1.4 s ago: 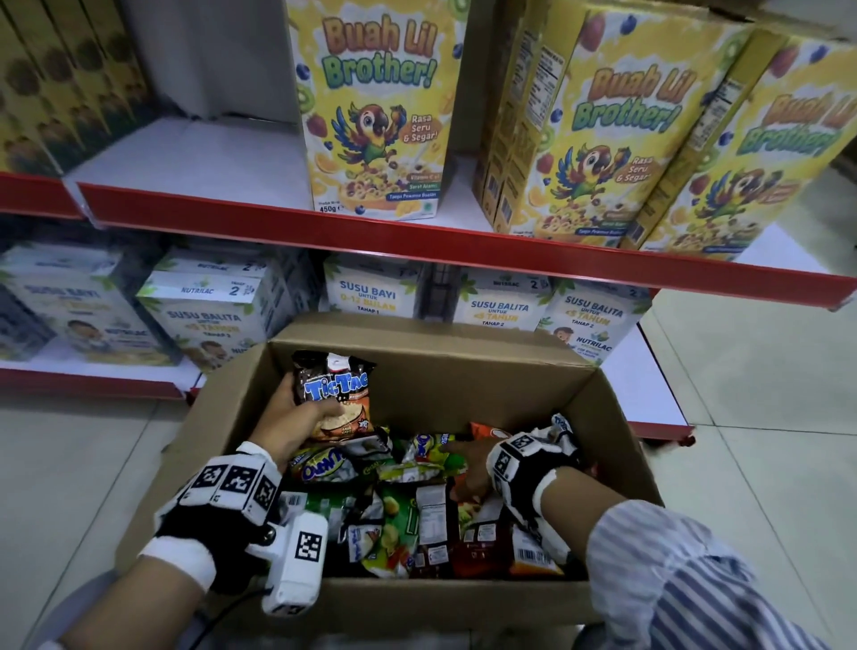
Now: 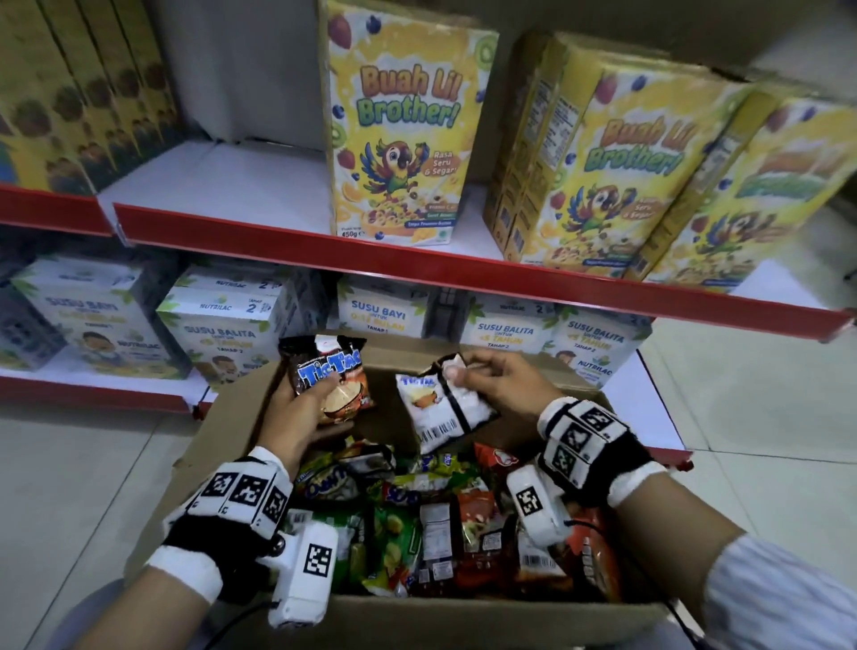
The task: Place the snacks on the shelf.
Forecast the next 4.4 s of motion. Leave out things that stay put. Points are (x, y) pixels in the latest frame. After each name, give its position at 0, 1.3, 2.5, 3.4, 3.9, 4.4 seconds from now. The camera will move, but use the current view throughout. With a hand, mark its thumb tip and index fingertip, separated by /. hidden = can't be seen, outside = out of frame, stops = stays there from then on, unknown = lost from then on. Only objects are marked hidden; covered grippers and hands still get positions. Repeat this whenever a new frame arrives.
black TicTac snack packet: (329, 381) (410, 388) (411, 347) (402, 214) hidden hidden
black TicTac snack packet: (442, 402) (448, 407) (430, 364) (436, 251) hidden hidden
black TicTac snack packet: hidden (544, 471) (482, 391) (495, 295) hidden hidden
left hand: (335, 371)/(334, 363) (456, 413)/(444, 392) (461, 388)/(448, 354) (462, 234)/(438, 241) unknown
right hand: (443, 375)/(443, 371) (565, 464)/(563, 448) (480, 329)/(492, 322) (523, 254)/(518, 245) unknown

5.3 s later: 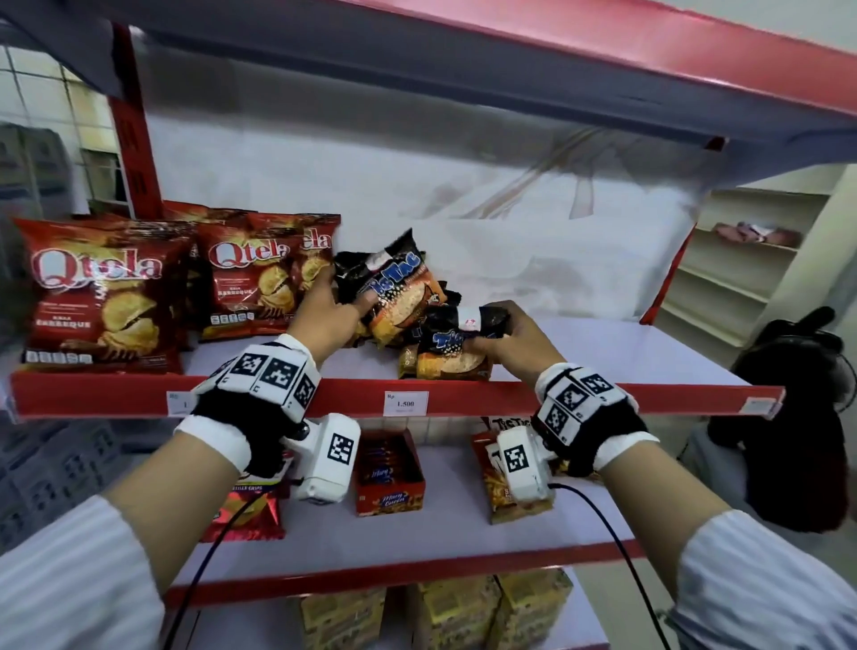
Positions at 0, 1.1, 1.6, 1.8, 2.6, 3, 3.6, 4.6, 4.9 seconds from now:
black TicTac snack packet: (396, 288) (422, 324) (426, 338) (423, 345) (423, 345) hidden hidden hidden hidden
black TicTac snack packet: (455, 342) (458, 323) (465, 326) (463, 334) (463, 334) hidden hidden hidden hidden
left hand: (372, 290)/(354, 267) (401, 329)/(379, 293) (407, 328)/(377, 297) (391, 339)/(385, 317) (398, 634)/(403, 618) outside outside outside outside
right hand: (461, 342)/(478, 314) (436, 330)/(454, 307) (442, 344)/(472, 323) (490, 345)/(497, 323) (476, 615)/(469, 592) outside outside outside outside

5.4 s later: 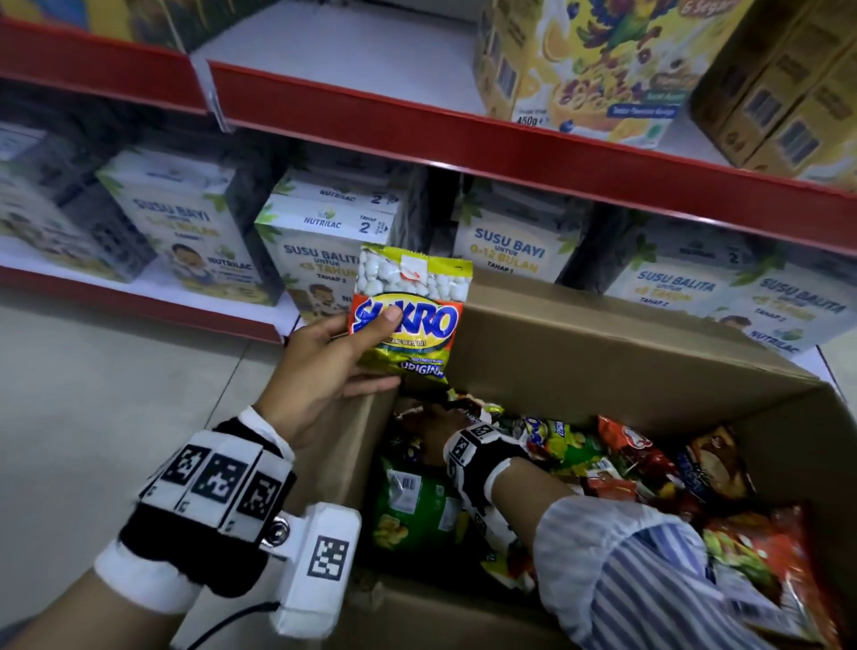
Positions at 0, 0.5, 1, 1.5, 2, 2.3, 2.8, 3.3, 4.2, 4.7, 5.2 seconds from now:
yellow Sukro snack packet: (407, 315) (405, 271) (449, 259) (380, 255) (388, 250) (449, 252) (487, 252) outside hidden hidden hidden
yellow Sukro snack packet: (460, 421) (501, 401) (487, 322) (445, 282) (450, 281) (498, 296) (533, 282) outside hidden hidden hidden
black TicTac snack packet: hidden hidden hidden hidden (514, 403) (647, 364) (603, 343) (842, 21) hidden hidden hidden
left hand: (395, 311)/(399, 311) (407, 285)/(401, 273) (481, 288)/(475, 273) (424, 266)/(428, 257) (430, 260)/(434, 255) (481, 279)/(475, 263) (529, 281)/(508, 256) outside unknown
right hand: (408, 453)/(397, 421) (503, 373)/(493, 360) (526, 286)/(533, 300) (471, 425)/(472, 391) (542, 400)/(529, 389) (680, 369)/(685, 353) (634, 358)/(657, 308) outside unknown

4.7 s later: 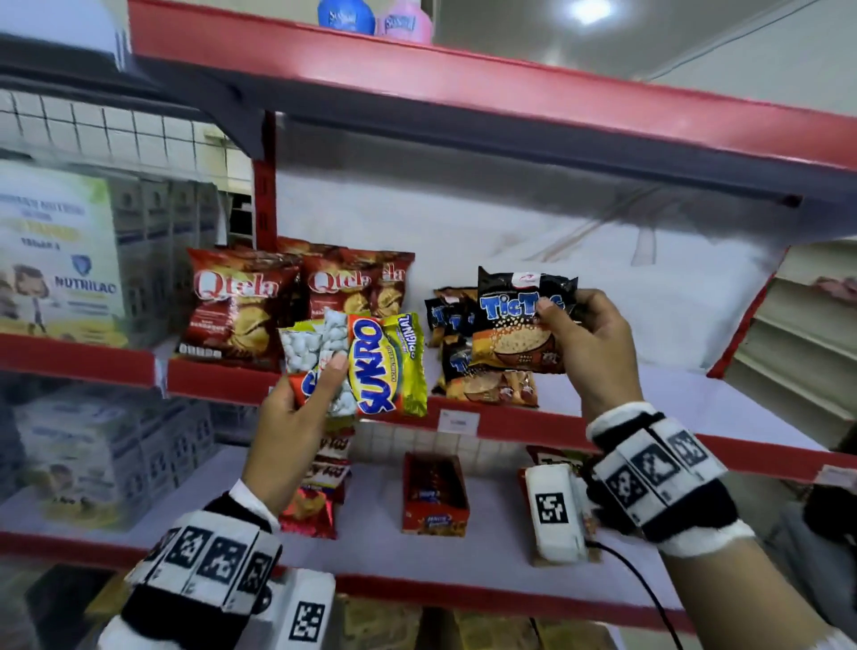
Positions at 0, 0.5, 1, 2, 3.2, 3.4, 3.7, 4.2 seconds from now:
yellow Sukro snack packet: (303, 359) (323, 331) (400, 323) (429, 261) (612, 318) (622, 325) (620, 304) (576, 334)
yellow Sukro snack packet: (371, 365) (368, 334) (451, 321) (498, 274) (696, 286) (692, 307) (670, 292) (606, 320)
black TicTac snack packet: (522, 322) (483, 359) (500, 368) (479, 368) stops
left hand: (343, 365)/(354, 357) (349, 329)/(363, 326) (427, 318)/(431, 315) (466, 267)/(446, 250) (601, 317)/(593, 300) (613, 323)/(608, 305) (617, 316)/(600, 298) (585, 360)/(582, 350)
right hand: (544, 301)/(551, 300) (501, 345)/(520, 344) (501, 356)/(526, 350) (523, 293)/(516, 289) (679, 305)/(689, 274) (676, 321)/(687, 281) (650, 302)/(667, 271) (594, 322)/(603, 324)

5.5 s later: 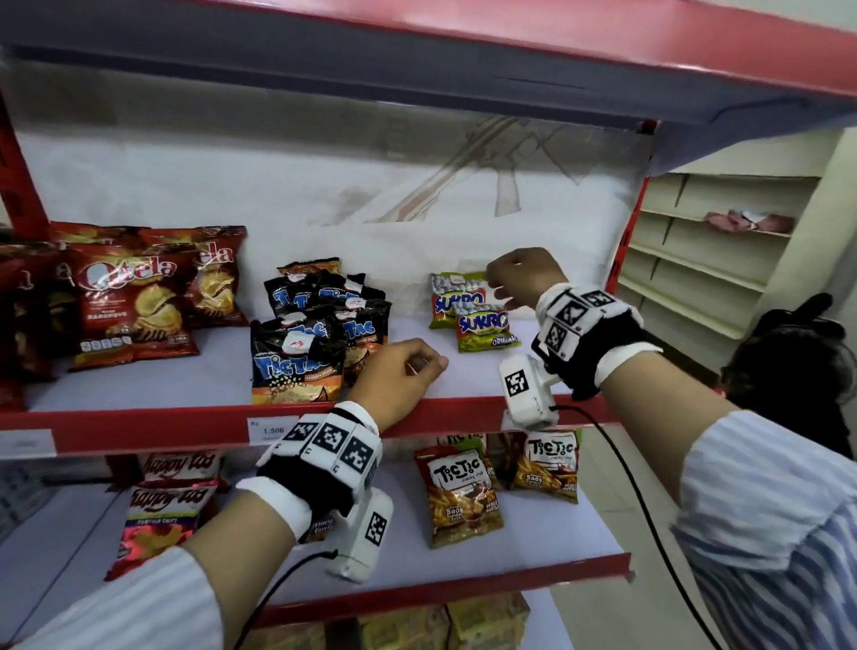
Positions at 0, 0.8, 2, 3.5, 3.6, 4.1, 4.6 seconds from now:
left hand: (444, 356)/(440, 368) (329, 577)/(329, 592) outside outside outside outside outside
right hand: (488, 273)/(485, 280) (391, 577)/(384, 573) outside outside outside outside outside

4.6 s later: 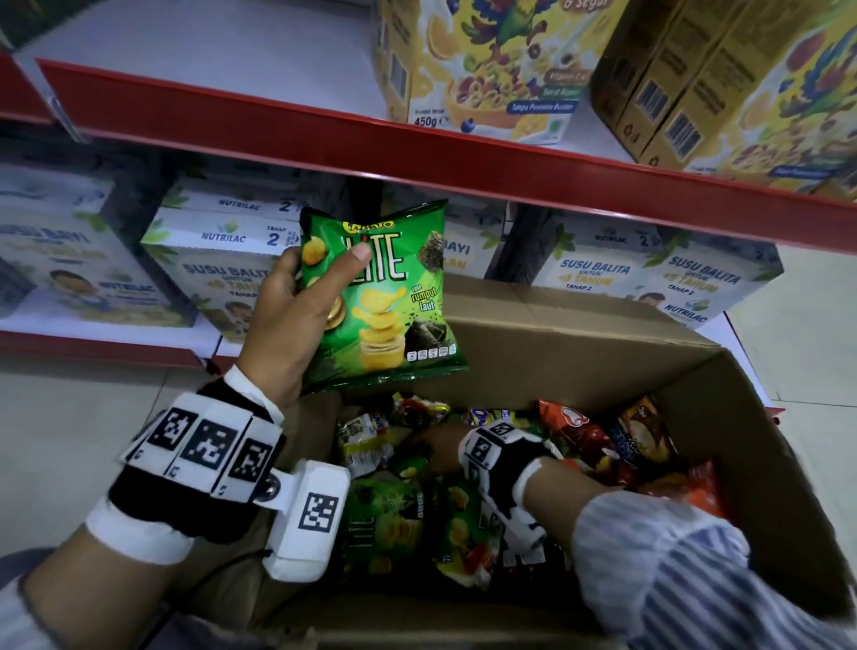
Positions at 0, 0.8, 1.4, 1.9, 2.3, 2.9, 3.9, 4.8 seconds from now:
green Chitato Lite chip bag: (379, 295) (355, 257) (378, 291) (317, 280) (314, 276) (348, 250) outside hidden
green Chitato Lite chip bag: (382, 525) (491, 375) (481, 318) (413, 319) (410, 316) (468, 282) outside hidden
green Chitato Lite chip bag: (462, 523) (462, 523) (462, 523) (462, 523) (462, 504) outside hidden hidden
left hand: (362, 250)/(342, 251) (318, 205)/(302, 238) (458, 329)/(399, 251) (390, 319)/(337, 263) (381, 313)/(335, 261) (432, 292)/(360, 227) (800, 43)/outside unknown
right hand: (414, 479)/(397, 451) (524, 367)/(506, 332) (502, 332)/(507, 287) (465, 479)/(445, 446) (461, 482)/(458, 456) (726, 297)/(682, 285) outside unknown

